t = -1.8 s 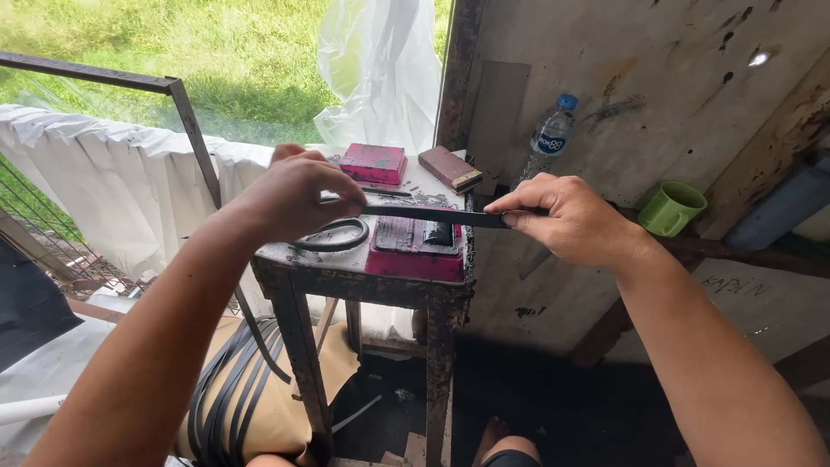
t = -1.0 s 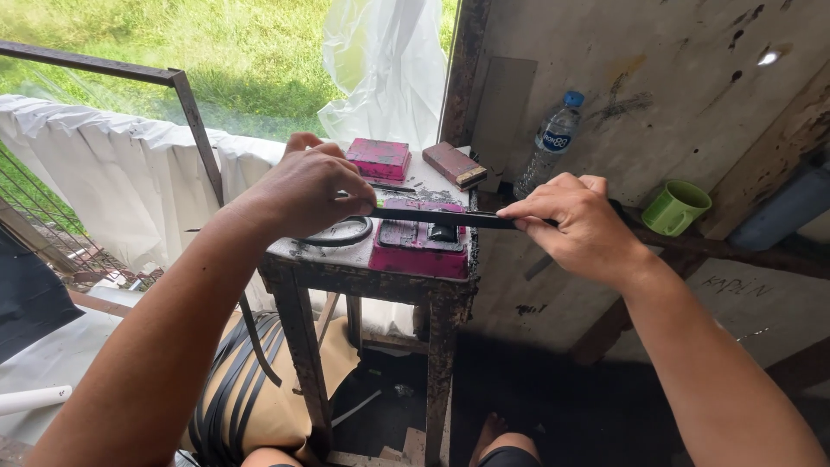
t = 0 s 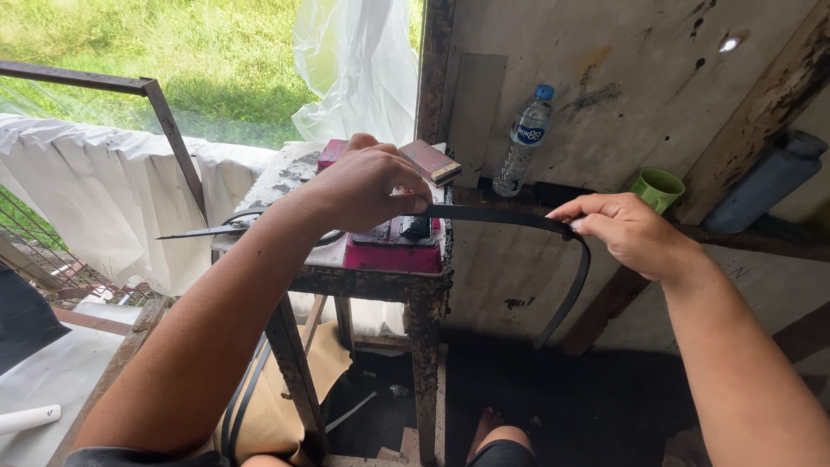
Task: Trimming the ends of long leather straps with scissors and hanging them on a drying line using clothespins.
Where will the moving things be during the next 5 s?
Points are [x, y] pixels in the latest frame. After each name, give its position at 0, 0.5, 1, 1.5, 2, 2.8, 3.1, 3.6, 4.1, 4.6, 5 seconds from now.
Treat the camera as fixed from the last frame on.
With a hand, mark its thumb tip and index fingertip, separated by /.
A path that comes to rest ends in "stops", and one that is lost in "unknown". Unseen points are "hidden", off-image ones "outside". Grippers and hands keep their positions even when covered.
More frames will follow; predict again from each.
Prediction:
long black leather strap: [473, 214] [470, 215] [401, 212] [380, 215] [421, 218] [479, 220] [481, 212] [454, 215] [396, 211] [395, 212] [441, 217]
left hand: [428, 205]/[426, 211] [451, 210]/[450, 211] [339, 212]/[343, 205] [313, 211]/[317, 206] [360, 214]/[360, 215] [421, 213]/[419, 216] [429, 206]/[432, 203] [421, 212]/[420, 208] [324, 204]/[332, 199] [326, 206]/[332, 201] [374, 212]/[377, 207]
right hand: [576, 220]/[546, 219] [512, 218]/[492, 214] [488, 207]/[470, 207] [459, 213]/[443, 212] [508, 219]/[495, 214] [564, 227]/[546, 221] [562, 214]/[537, 217] [504, 217]/[488, 214] [478, 212]/[465, 209] [476, 215]/[465, 211] [523, 222]/[514, 216]

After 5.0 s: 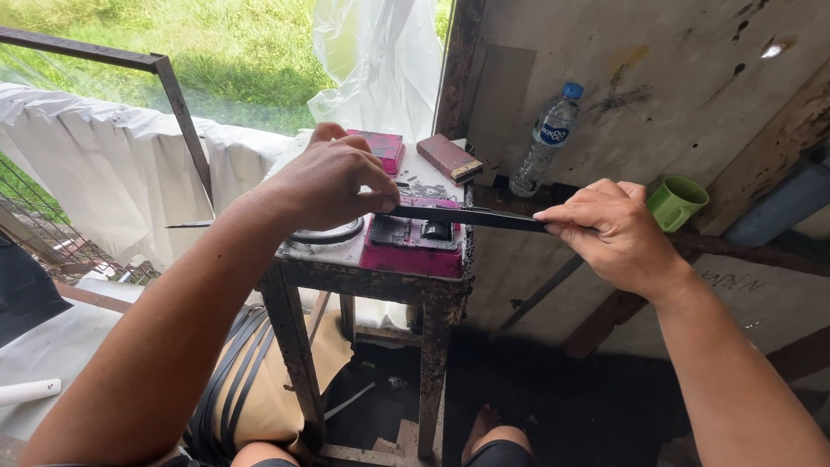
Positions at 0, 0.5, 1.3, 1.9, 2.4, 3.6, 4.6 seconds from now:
long black leather strap: [464, 217] [509, 223] [513, 218] [480, 221] [429, 208] [511, 219] [549, 227]
left hand: [396, 208]/[398, 203] [441, 214]/[441, 210] [468, 210]/[466, 208] [392, 213]/[393, 202] [340, 196]/[347, 191] [434, 212]/[432, 213] [467, 209]/[465, 204]
right hand: [550, 227]/[541, 220] [590, 238]/[579, 230] [570, 220]/[541, 225] [529, 225]/[515, 226] [499, 214]/[488, 211] [585, 229]/[570, 221] [583, 212]/[555, 212]

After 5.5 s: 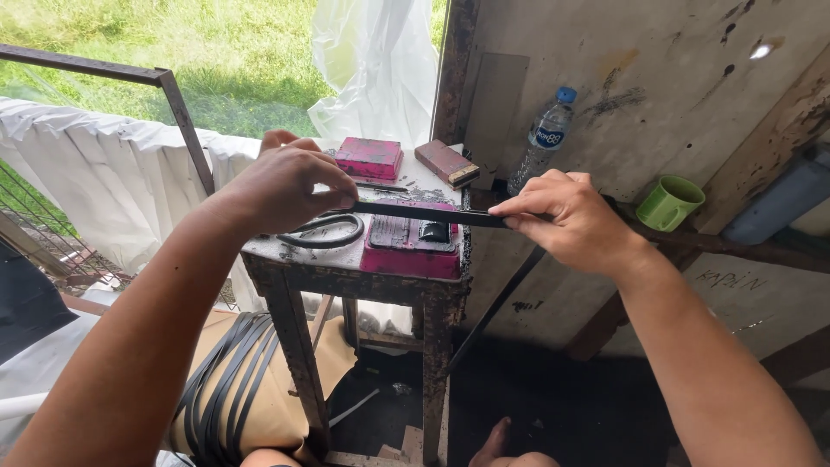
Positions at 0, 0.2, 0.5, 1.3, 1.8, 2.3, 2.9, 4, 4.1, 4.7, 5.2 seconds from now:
long black leather strap: [447, 215] [440, 215] [451, 218] [531, 230] [567, 228] [558, 232] [497, 216] [494, 222] [503, 222] [530, 226] [575, 225]
left hand: [349, 204]/[357, 201] [334, 199]/[344, 194] [350, 205]/[359, 203] [440, 217]/[438, 214] [453, 204]/[448, 209] [465, 206]/[464, 204] [383, 214]/[382, 209] [387, 214]/[389, 213] [405, 217]/[407, 212] [419, 220]/[421, 215] [460, 227]/[459, 222]
right hand: [510, 221]/[495, 213] [495, 220]/[480, 214] [509, 224]/[494, 216] [589, 236]/[577, 226] [601, 231]/[584, 231] [559, 214]/[535, 215] [540, 214]/[523, 208] [548, 223]/[533, 218] [559, 228]/[543, 223] [592, 231]/[579, 223] [640, 225]/[632, 219]

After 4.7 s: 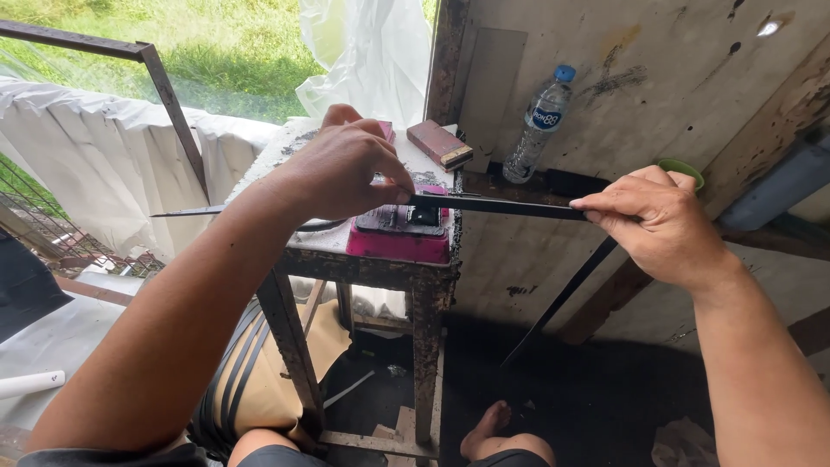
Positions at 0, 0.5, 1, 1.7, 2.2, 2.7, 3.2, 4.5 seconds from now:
long black leather strap: [525, 209] [571, 209] [621, 195] [627, 220] [613, 214] [632, 225] [652, 275] hidden
left hand: [411, 202]/[413, 197] [453, 210]/[452, 205] [473, 203]/[481, 195] [443, 184]/[434, 188] [439, 187]/[432, 185] [453, 187]/[444, 188] [458, 204]/[452, 207] unknown
right hand: [588, 215]/[575, 207] [638, 209]/[630, 202] [676, 189]/[668, 180] [634, 154]/[627, 147] [622, 155]/[615, 148] [635, 162]/[628, 151] [648, 203]/[639, 193] unknown

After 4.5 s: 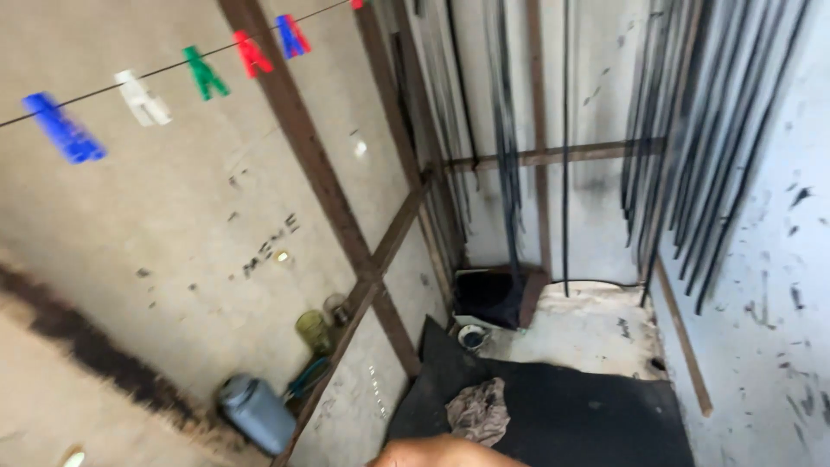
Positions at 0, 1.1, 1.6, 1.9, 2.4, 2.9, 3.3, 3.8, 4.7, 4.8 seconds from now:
long black leather strap: hidden [551, 336] [602, 254] [659, 225] [733, 141] [758, 124] [761, 101] [774, 63] [787, 31] [787, 31]

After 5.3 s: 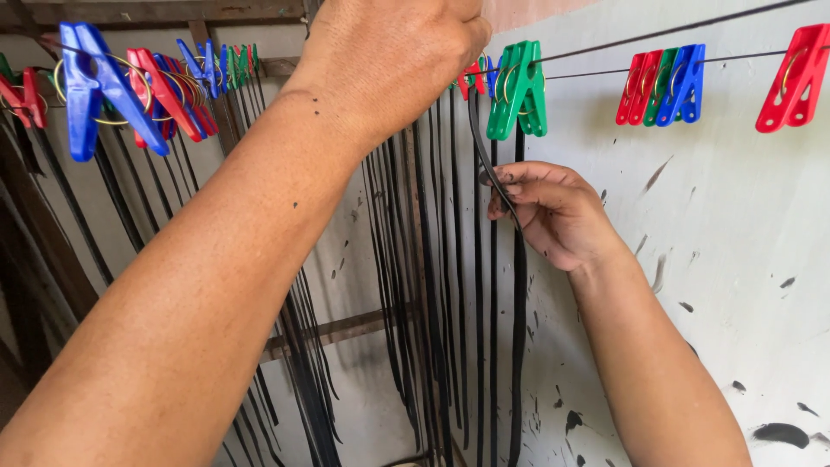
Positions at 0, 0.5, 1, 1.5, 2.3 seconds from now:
long black leather strap: [521, 285] [514, 285] [495, 277] [472, 277] [462, 299]
red plastic clothespin: [471, 75] [475, 55] [477, 48] [449, 57] [433, 65]
left hand: [423, 31]/[440, 57] [434, 46]/[472, 25] [484, 19]/[456, 33] [451, 25]/[445, 51] [425, 27]/[406, 59]
right hand: [511, 194]/[498, 175] [510, 189]/[495, 171] [502, 192]/[482, 178] [511, 240]/[470, 251] [497, 331]/[464, 333]

